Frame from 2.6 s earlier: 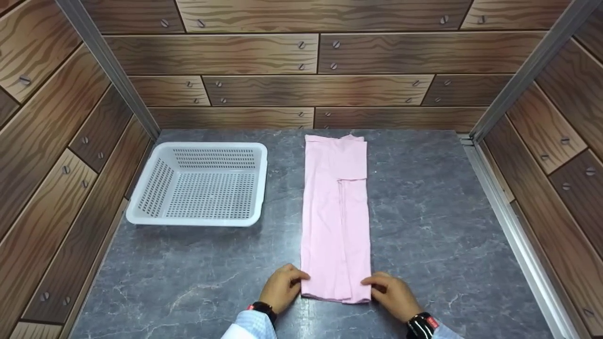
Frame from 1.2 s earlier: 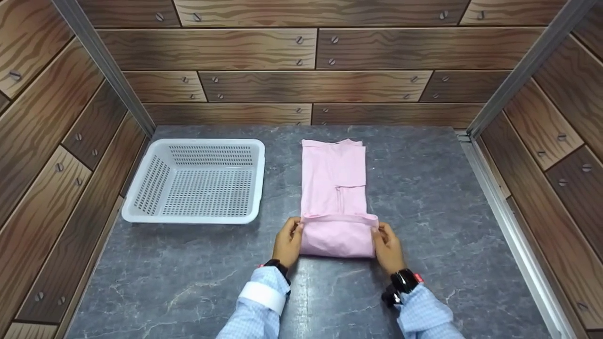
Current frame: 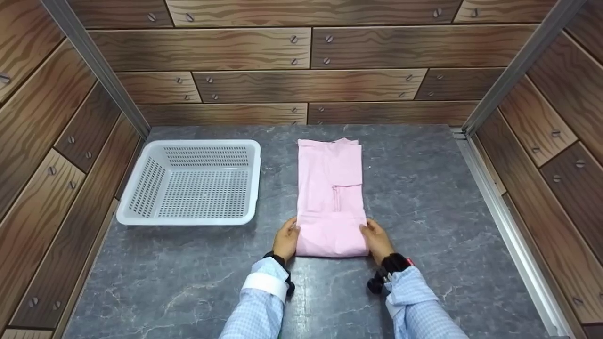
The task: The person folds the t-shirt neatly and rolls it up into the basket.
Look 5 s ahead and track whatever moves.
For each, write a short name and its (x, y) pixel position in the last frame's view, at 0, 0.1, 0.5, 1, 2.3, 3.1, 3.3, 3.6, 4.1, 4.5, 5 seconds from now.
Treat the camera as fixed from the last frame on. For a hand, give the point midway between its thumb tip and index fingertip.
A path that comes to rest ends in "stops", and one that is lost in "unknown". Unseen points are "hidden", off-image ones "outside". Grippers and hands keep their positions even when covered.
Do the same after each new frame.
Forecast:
pink t-shirt: (331, 199) (331, 199) (331, 201) (329, 206) (329, 208) (329, 204) (328, 203) (328, 208) (329, 219) stops
left hand: (307, 225) (306, 226) (306, 239) (306, 233) (313, 260) (313, 251) (312, 251) (313, 256) (309, 257) (312, 264) (310, 248)
right hand: (367, 225) (368, 229) (372, 238) (372, 235) (358, 257) (357, 253) (364, 253) (369, 258) (370, 263) (368, 261) (370, 244)

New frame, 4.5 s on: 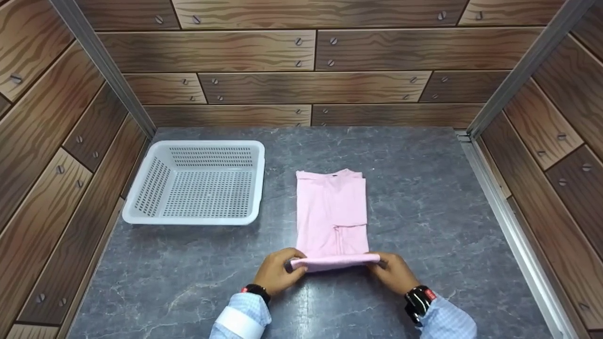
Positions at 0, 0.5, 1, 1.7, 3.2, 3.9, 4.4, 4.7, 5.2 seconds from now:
left hand: (314, 265) (313, 249) (309, 238) (309, 242) (312, 261) (315, 255) (312, 255) (314, 258) (316, 253)
right hand: (371, 262) (373, 246) (371, 240) (373, 245) (371, 264) (374, 254) (365, 254) (366, 252) (367, 249)

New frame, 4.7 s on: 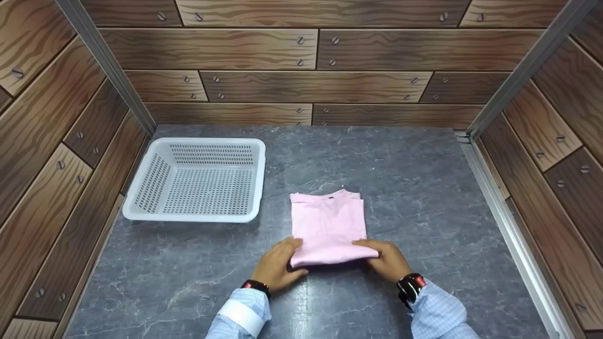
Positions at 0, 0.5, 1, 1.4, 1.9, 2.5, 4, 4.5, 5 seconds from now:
pink t-shirt: (329, 229) (328, 229) (327, 234) (326, 235) (325, 234) (324, 235) (324, 236) (324, 243) (323, 236)
left hand: (313, 257) (315, 251) (310, 237) (303, 234) (301, 231) (298, 227) (297, 228) (300, 243) (298, 234)
right hand: (365, 251) (366, 248) (364, 247) (362, 236) (364, 230) (364, 229) (362, 226) (364, 243) (362, 233)

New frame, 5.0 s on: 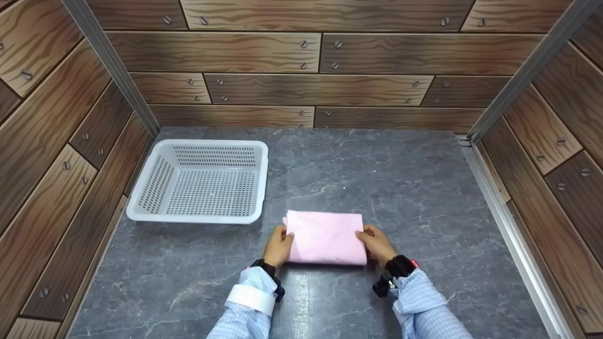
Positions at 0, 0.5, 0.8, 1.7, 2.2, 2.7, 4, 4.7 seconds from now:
pink t-shirt: (325, 237) (321, 209) (302, 195) (239, 182) (222, 184) (220, 187) (221, 195) hidden
left hand: (300, 236) (293, 208) (273, 195) (211, 184) (197, 188) (199, 193) (209, 201) unknown
right hand: (364, 235) (362, 208) (345, 194) (285, 183) (270, 185) (261, 190) (250, 204) unknown

